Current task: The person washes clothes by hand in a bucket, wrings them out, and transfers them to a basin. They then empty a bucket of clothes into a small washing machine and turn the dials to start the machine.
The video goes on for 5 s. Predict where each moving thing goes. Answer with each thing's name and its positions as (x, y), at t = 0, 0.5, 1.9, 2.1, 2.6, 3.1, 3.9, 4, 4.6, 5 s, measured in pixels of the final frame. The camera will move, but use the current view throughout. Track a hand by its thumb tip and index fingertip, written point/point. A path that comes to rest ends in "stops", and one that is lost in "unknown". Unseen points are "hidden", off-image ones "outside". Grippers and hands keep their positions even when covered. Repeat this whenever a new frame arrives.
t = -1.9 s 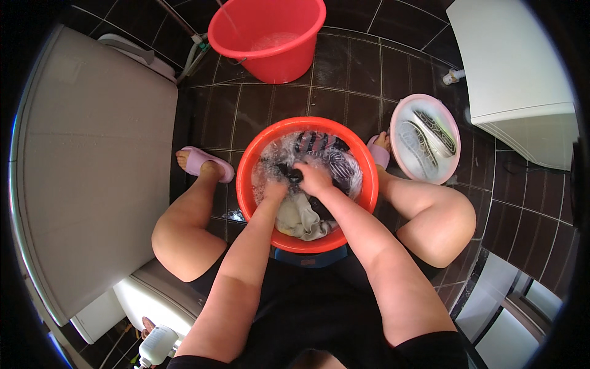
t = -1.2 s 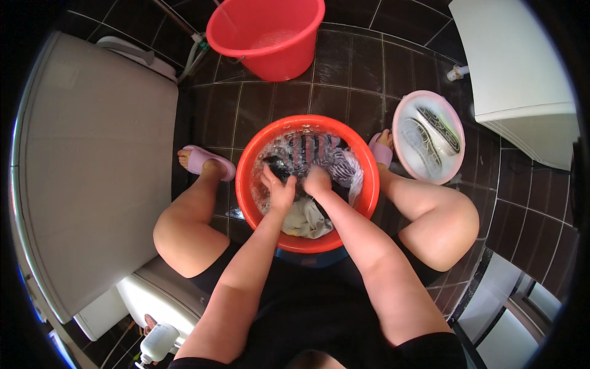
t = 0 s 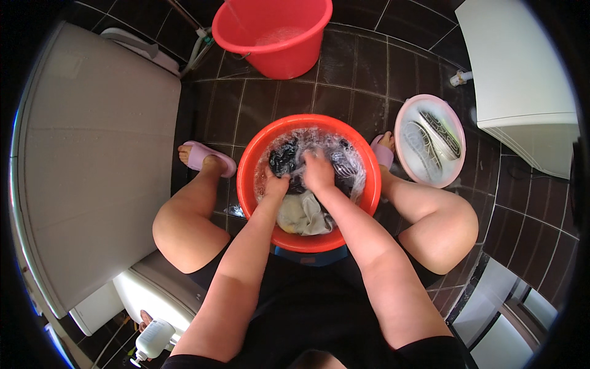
black garment: (287, 161) (288, 168) (283, 166) (284, 164) (293, 175) (318, 155) (292, 161) (295, 163) (289, 182) (291, 180)
left hand: (286, 174)/(266, 162) (278, 177)/(277, 180) (291, 179)/(270, 165) (291, 183)/(268, 170) (273, 180)/(270, 170) (292, 168)/(289, 147) (291, 173)/(273, 161) (289, 172)/(275, 162) (277, 157)/(287, 153) (280, 159)/(293, 157)
right hand: (306, 167)/(304, 157) (308, 178)/(303, 171) (300, 184)/(297, 169) (303, 173)/(304, 158) (315, 172)/(320, 164) (308, 186)/(308, 139) (303, 171)/(311, 157) (310, 169)/(318, 160) (281, 196)/(280, 186) (290, 158)/(296, 165)

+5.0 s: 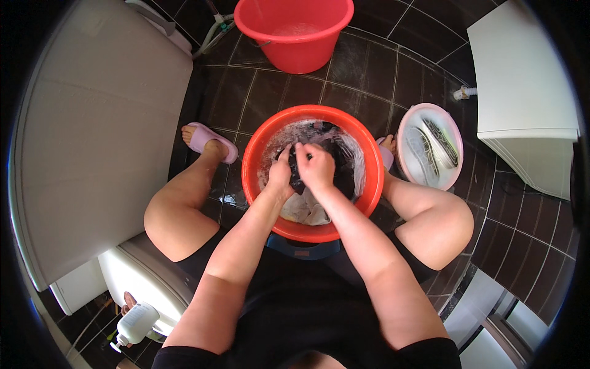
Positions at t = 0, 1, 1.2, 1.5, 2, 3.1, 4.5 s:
black garment: (297, 168) (290, 162) (284, 171) (299, 166) (299, 164) (295, 174) (301, 157)
left hand: (289, 146)/(300, 147) (281, 150)/(280, 143) (284, 153)/(281, 141) (287, 145)/(297, 147) (296, 169)/(274, 151) (282, 151)/(292, 154) (282, 148)/(284, 149)
right hand: (299, 146)/(304, 153) (291, 153)/(296, 151) (265, 174)/(277, 176) (307, 142)/(309, 150) (313, 153)/(317, 141) (300, 147)/(306, 155) (298, 146)/(308, 133)

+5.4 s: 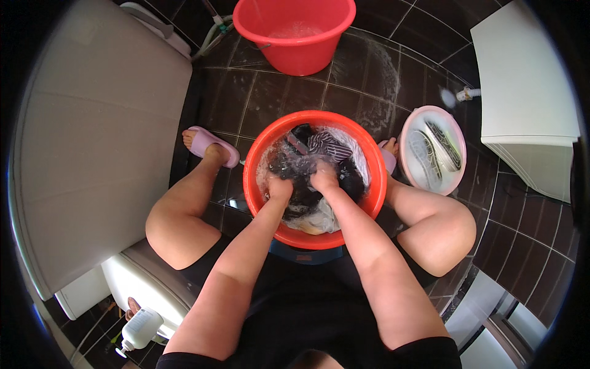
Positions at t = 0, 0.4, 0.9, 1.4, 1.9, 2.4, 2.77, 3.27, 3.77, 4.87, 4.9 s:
black garment: (301, 179) (291, 176) (299, 174) (294, 182) (287, 181) (307, 188) (298, 199) stops
dark garment with wide gray stripes: (300, 138) (300, 138) (300, 138) (300, 138) (300, 138) (300, 138) (304, 137) (318, 154) (309, 165) (315, 155) (314, 154)
lavender pinstriped garment: (336, 147) (336, 147) (336, 147) (336, 147) (336, 147) (336, 147) (348, 159) (366, 168) stops
left hand: (291, 177)/(279, 163) (277, 152)/(296, 151) (270, 159)/(278, 158) (287, 172)/(272, 166) (275, 157)/(289, 153) (297, 185)/(286, 174) (305, 158)/(293, 151) (305, 158)/(306, 159) (262, 136)/(262, 142) (284, 158)/(276, 139) (280, 157)/(273, 139)
right hand: (314, 172)/(313, 158) (266, 189)/(282, 184) (313, 138)/(313, 145) (304, 171)/(301, 161) (264, 191)/(277, 190) (309, 154)/(314, 150) (326, 182)/(330, 180) (319, 152)/(325, 149) (359, 144)/(356, 150) (347, 150)/(342, 140) (348, 151)/(343, 142)

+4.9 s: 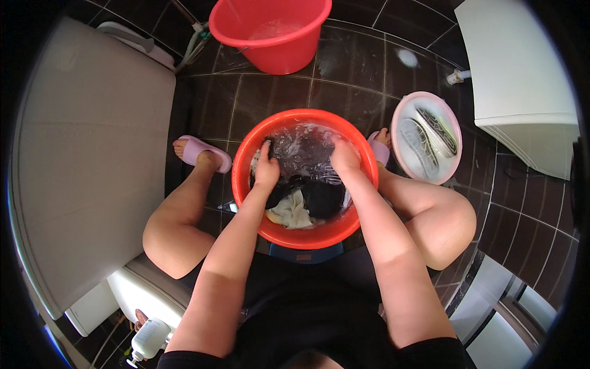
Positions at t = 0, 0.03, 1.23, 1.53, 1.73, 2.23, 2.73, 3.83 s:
left hand: (274, 159)/(265, 141) (269, 159)/(261, 141) (300, 173)/(297, 165) (297, 176)/(289, 166) (284, 145)/(281, 145) (291, 137)/(296, 140) (286, 160)/(278, 147) (277, 146)/(291, 144)
right hand: (336, 145)/(331, 136) (338, 146)/(332, 137) (312, 155)/(311, 139) (317, 155)/(318, 147) (307, 148)/(309, 136) (300, 147)/(301, 153) (312, 157)/(314, 140) (298, 153)/(294, 150)

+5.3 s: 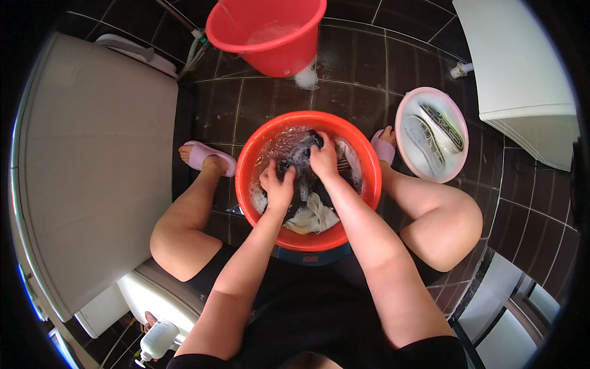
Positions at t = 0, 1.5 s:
dark garment with wide gray stripes: (301, 159) (283, 179)
lavender pinstriped garment: (347, 161) (331, 170)
left hand: (292, 171)/(273, 162) (313, 196)/(308, 174)
right hand: (314, 145)/(319, 131) (335, 146)/(327, 143)

